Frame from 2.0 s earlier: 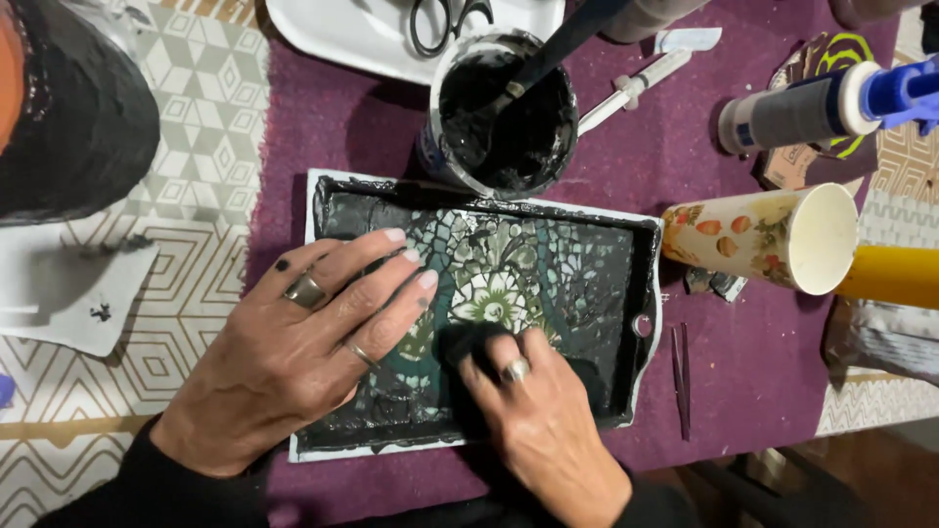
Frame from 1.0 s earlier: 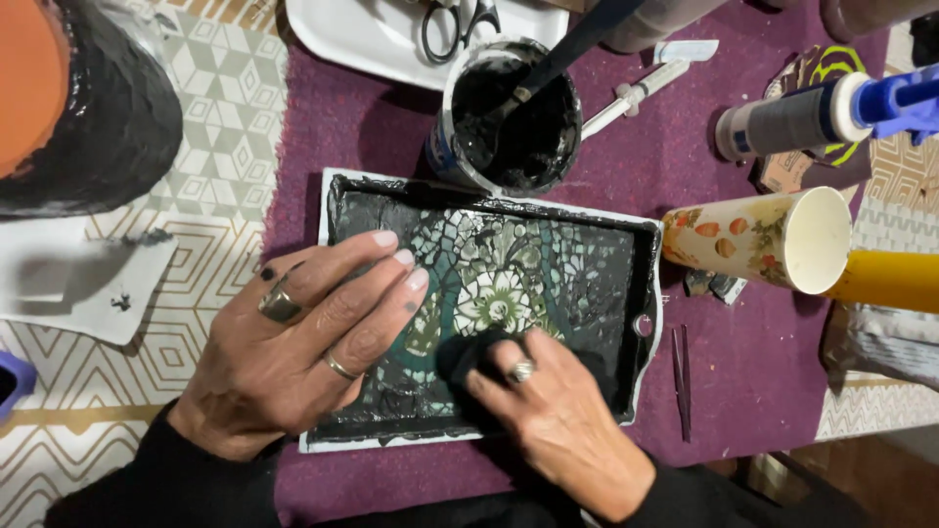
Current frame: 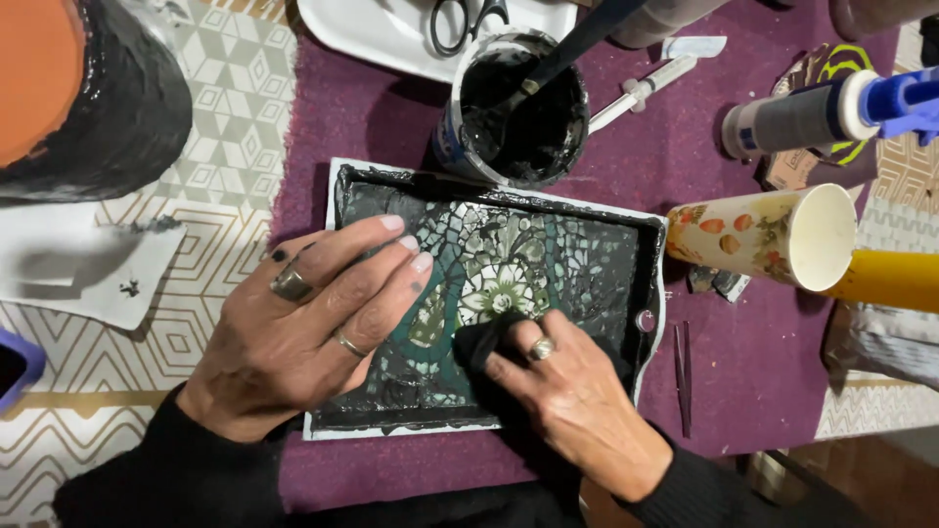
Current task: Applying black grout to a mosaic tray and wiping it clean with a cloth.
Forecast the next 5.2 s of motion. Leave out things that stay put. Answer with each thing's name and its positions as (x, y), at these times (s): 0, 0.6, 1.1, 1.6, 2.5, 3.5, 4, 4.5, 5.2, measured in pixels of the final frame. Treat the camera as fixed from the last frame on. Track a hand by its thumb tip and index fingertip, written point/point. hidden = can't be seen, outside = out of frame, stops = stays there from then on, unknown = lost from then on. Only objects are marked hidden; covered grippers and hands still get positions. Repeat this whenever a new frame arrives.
black cloth: (484, 356) (479, 314) (478, 339) (474, 307) (469, 332) (475, 343) (508, 400) (496, 371) (496, 371)
metal tweezers: (684, 378) (684, 378) (684, 378) (684, 378) (684, 378) (684, 378) (684, 378) (698, 378) (724, 371)
left hand: (401, 277)/(425, 264) (397, 279)/(419, 264) (394, 273)/(414, 259) (392, 281)/(412, 258) (393, 282)/(411, 256) (393, 290)/(414, 256) (487, 426)/(541, 366) (491, 430)/(543, 390) (328, 273)/(355, 243)
right hand: (510, 379)/(484, 354) (493, 339)/(470, 304) (490, 360)/(466, 316) (491, 339)/(462, 298) (474, 357)/(452, 314) (493, 371)/(470, 333) (515, 426)/(541, 371) (697, 392)/(719, 380) (721, 399)/(724, 379)

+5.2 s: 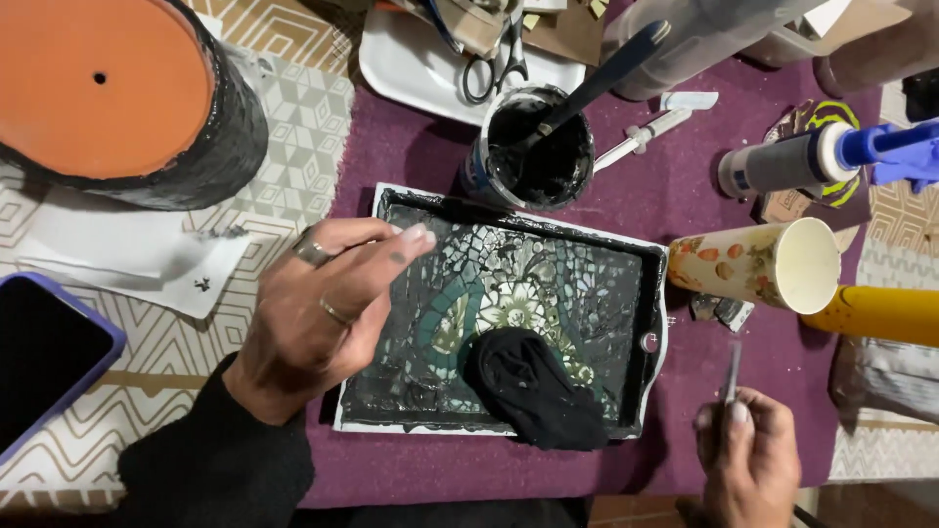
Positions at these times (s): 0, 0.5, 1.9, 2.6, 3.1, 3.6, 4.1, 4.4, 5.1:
metal tweezers: (731, 389) (566, 364) (532, 340) (539, 318) (546, 321) (539, 329) (543, 317) (537, 321) (538, 325)
left hand: (383, 268)/(415, 236) (365, 219)/(373, 222) (377, 226)/(380, 222) (378, 225)/(384, 220) (376, 221)/(383, 211) stops
right hand: (729, 414)/(732, 397) (592, 387)/(564, 335) (506, 342)/(515, 320) (516, 322)/(524, 305) (526, 323)/(535, 307) (516, 332)/(523, 314) stops

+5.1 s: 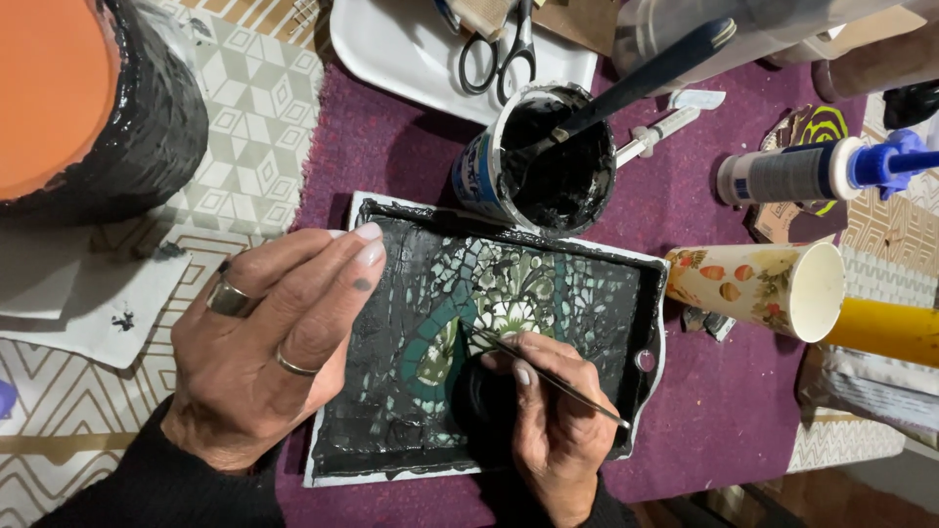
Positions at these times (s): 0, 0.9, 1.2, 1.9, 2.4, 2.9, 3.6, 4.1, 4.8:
black cloth: (484, 405) (484, 405) (484, 405) (484, 405) (484, 405) (484, 405) (520, 424) (512, 389) (455, 386)
metal tweezers: (549, 375) (544, 393) (543, 390) (539, 393) (537, 397) (675, 450) (664, 403) stops
left hand: (357, 257)/(373, 257) (360, 259)/(374, 258) (364, 258)/(372, 259) (365, 258)/(374, 258) (365, 260)/(375, 259) (329, 270)/(373, 246) (330, 285)/(384, 277) (339, 273)/(365, 266) (337, 276)/(370, 252)
right hand: (517, 365)/(527, 349) (514, 381)/(524, 368) (513, 377)/(523, 362) (509, 383)/(520, 368) (507, 387)/(518, 371) (664, 467)/(675, 425) (501, 456)/(502, 410) (541, 386)/(531, 328) (488, 386)/(460, 350)

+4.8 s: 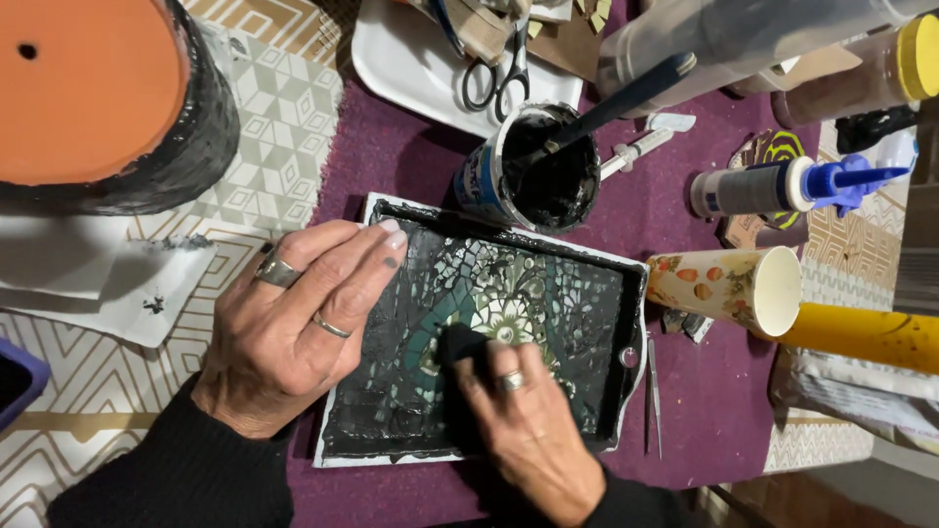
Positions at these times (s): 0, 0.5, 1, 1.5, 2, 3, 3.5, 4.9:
black cloth: (464, 374) (488, 337) (457, 357) (491, 318) (506, 322) (516, 346) (500, 331) (481, 355)
right hand: (491, 379)/(466, 344) (519, 351)/(486, 309) (479, 364)/(452, 326) (531, 334)/(496, 284) (519, 324)/(511, 279) (542, 344)/(513, 295) (529, 335)/(501, 293) (489, 365)/(476, 320)

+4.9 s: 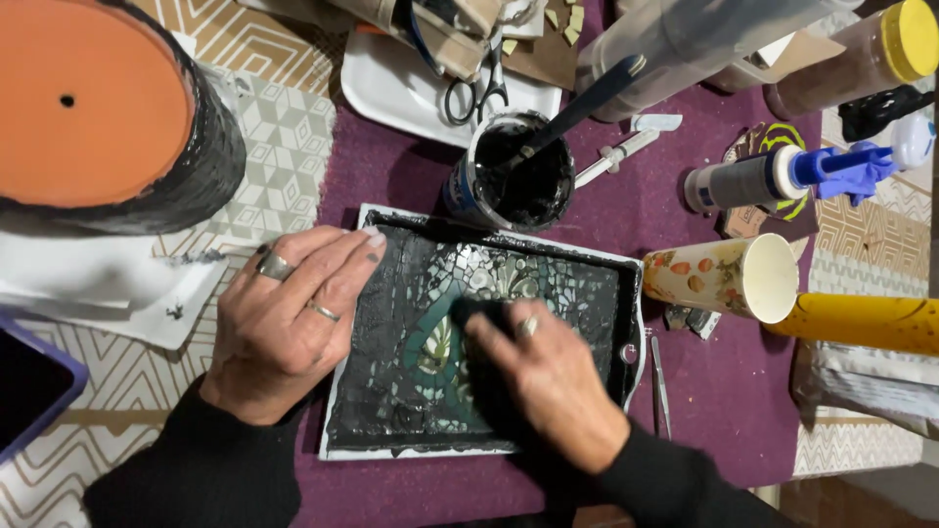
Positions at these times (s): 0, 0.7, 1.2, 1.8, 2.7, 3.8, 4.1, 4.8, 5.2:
black cloth: (477, 349) (473, 377) (440, 381) (465, 365) (474, 365) (501, 415) (498, 413) (573, 411) (611, 420)
left hand: (349, 261)/(376, 241) (352, 265)/(373, 252) (350, 269)/(370, 265) (342, 289)/(377, 267) (333, 294)/(376, 270) (324, 270)/(365, 265) (327, 264)/(359, 270) (496, 430)/(556, 372) (579, 422)/(626, 362)
right hand: (488, 361)/(471, 318) (499, 371)/(464, 348) (473, 395)/(427, 367) (495, 359)/(446, 334) (467, 358)/(450, 323) (531, 441)/(487, 412) (519, 431)/(477, 403) (583, 405)/(601, 392) (618, 413)/(615, 389)

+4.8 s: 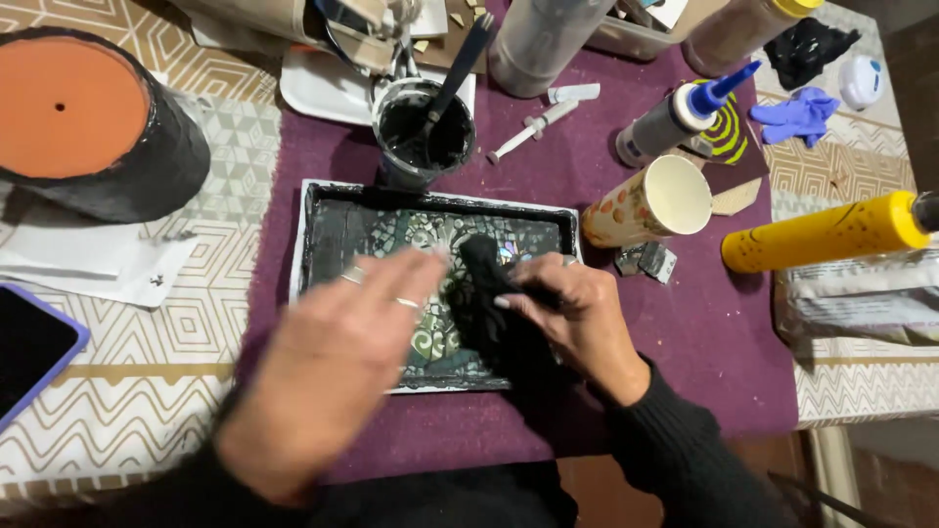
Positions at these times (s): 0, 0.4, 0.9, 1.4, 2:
black cloth: (496, 311) (519, 301) (346, 258) (338, 260) (368, 265)
left hand: (401, 311)/(434, 244) (493, 311)/(513, 240) (419, 306)/(442, 268) (432, 306)/(447, 297) (478, 309)/(468, 307)
right hand: (505, 304)/(518, 289) (531, 300)/(512, 269) (619, 291)/(617, 260) (616, 311)/(618, 279) (611, 319)/(606, 289)

